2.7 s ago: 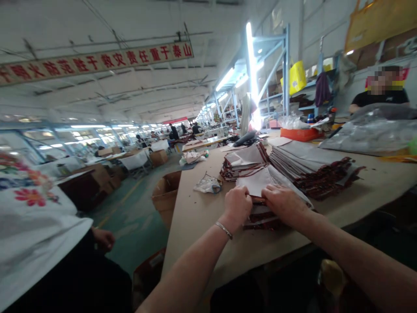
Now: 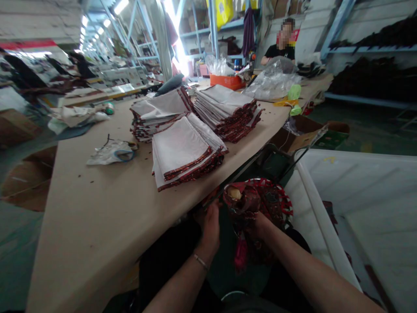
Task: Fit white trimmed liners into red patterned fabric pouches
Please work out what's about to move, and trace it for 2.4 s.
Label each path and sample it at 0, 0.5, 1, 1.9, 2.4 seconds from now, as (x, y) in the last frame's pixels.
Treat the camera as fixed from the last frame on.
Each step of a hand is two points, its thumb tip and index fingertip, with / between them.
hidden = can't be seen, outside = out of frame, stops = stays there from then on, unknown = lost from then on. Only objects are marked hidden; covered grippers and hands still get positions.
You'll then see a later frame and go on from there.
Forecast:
red patterned fabric pouch with white lining: (240, 200) (234, 198) (228, 214) (261, 210) (261, 229)
left hand: (217, 205)/(222, 201) (209, 185)/(206, 185) (220, 208)/(218, 204) (170, 174)/(175, 170) (168, 170)/(171, 175)

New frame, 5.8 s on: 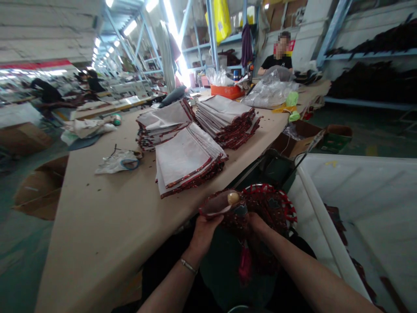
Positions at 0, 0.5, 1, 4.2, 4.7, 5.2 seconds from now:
red patterned fabric pouch with white lining: (229, 214) (246, 164) (266, 223) (270, 211) stops
red patterned fabric pouch with white lining: (186, 156) (186, 156) (186, 156) (240, 204) (229, 215) (215, 159)
left hand: (227, 218)/(223, 209) (199, 189)/(198, 178) (168, 189)/(172, 182) (233, 216)/(217, 193) (222, 221)/(218, 210) (160, 148)/(173, 146)
right hand: (238, 215)/(238, 217) (260, 169)/(254, 166) (272, 214)/(271, 214) (236, 197)/(227, 193) (242, 220)/(238, 224) (241, 171)/(236, 168)

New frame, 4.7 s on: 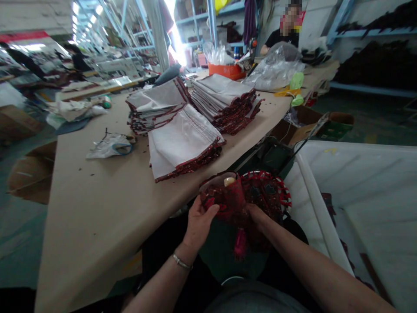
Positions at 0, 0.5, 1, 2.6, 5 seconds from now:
red patterned fabric pouch with white lining: (226, 200) (209, 141) (262, 208) hidden hidden
left hand: (218, 205)/(215, 195) (144, 121)/(161, 122) (183, 170)/(183, 163) (148, 160)/(157, 159) outside
right hand: (239, 205)/(235, 208) (239, 154)/(234, 151) (266, 200)/(268, 199) (164, 160)/(164, 160) unknown

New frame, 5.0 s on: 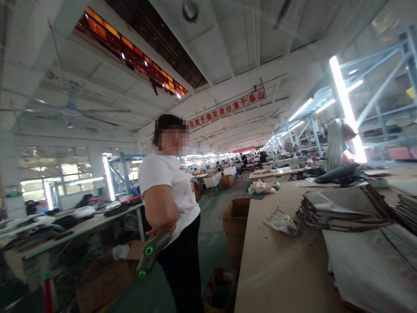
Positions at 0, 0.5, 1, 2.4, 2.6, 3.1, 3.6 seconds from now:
red patterned fabric pouch with white lining: (375, 265) (375, 265) (375, 265) (375, 265) (375, 265) (375, 265) (394, 265)

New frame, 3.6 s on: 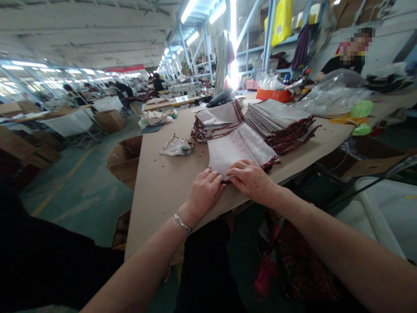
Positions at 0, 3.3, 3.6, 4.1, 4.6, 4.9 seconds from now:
red patterned fabric pouch with white lining: (240, 151) (291, 207) (273, 216) (340, 175) (311, 244) (312, 246)
left hand: (226, 185)/(223, 179) (273, 202)/(273, 201) (258, 211)/(256, 210) (267, 191)/(267, 186) (251, 177)/(250, 171) (251, 170)/(252, 172)
right hand: (229, 178)/(227, 179) (283, 214)/(278, 214) (287, 217)/(281, 222) (339, 169)/(332, 167) (321, 235)/(320, 232) (315, 223)/(311, 219)

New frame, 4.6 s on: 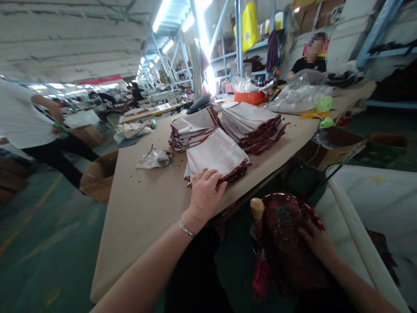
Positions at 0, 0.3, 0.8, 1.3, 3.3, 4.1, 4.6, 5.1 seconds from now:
red patterned fabric pouch with white lining: (292, 239) (290, 242) (281, 239) (281, 239) (281, 239) (281, 239) (281, 239) hidden
red patterned fabric pouch with white lining: (216, 155) (216, 155) (208, 155) (211, 157) (261, 203) (249, 201) (253, 195) (293, 221)
left hand: (224, 183)/(223, 178) (223, 176)/(226, 178) (213, 171)/(217, 176) (207, 183)/(215, 185) (250, 199)/(248, 201) unknown
right hand: (300, 228)/(300, 225) (292, 218)/(289, 214) (227, 169)/(220, 165) (220, 172)/(216, 174) (275, 186)/(267, 188) (259, 214)/(254, 215) (267, 209)/(259, 204) (296, 198)/(295, 201)

